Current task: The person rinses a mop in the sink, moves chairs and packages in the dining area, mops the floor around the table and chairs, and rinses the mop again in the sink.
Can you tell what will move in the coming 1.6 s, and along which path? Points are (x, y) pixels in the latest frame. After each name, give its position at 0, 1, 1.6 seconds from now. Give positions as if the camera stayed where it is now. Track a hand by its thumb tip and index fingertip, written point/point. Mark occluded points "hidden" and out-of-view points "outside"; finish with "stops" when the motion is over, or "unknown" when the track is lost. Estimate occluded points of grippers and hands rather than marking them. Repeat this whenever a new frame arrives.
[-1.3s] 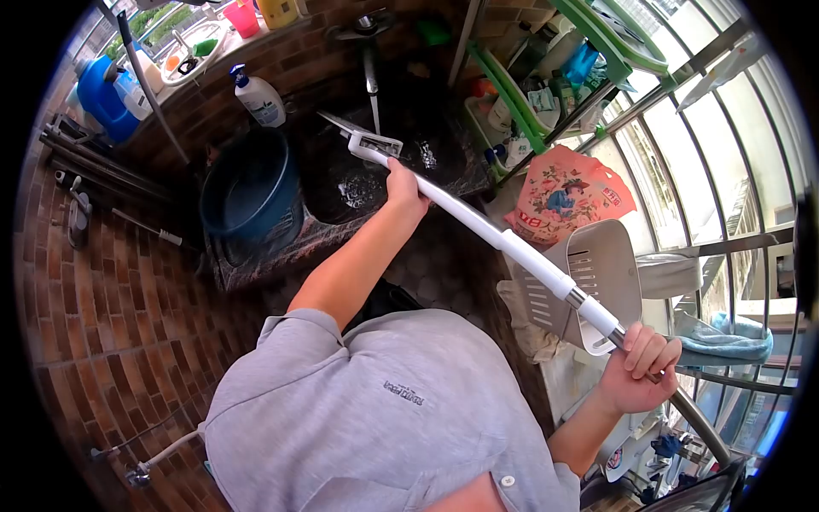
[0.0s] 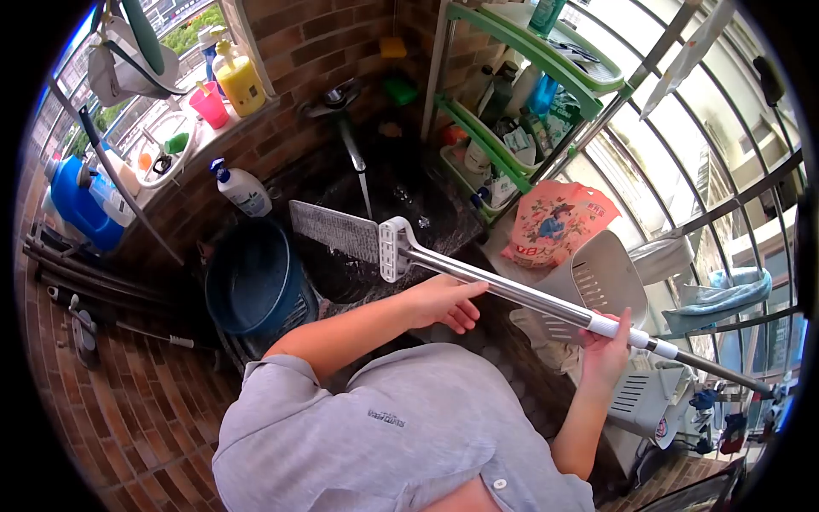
flat mop with white and silver handle: (525, 296) outside outside
left hand: (474, 267)/(475, 288) (541, 389)/(539, 384) (609, 488)/(606, 484)
right hand: (631, 312)/(610, 314) outside outside

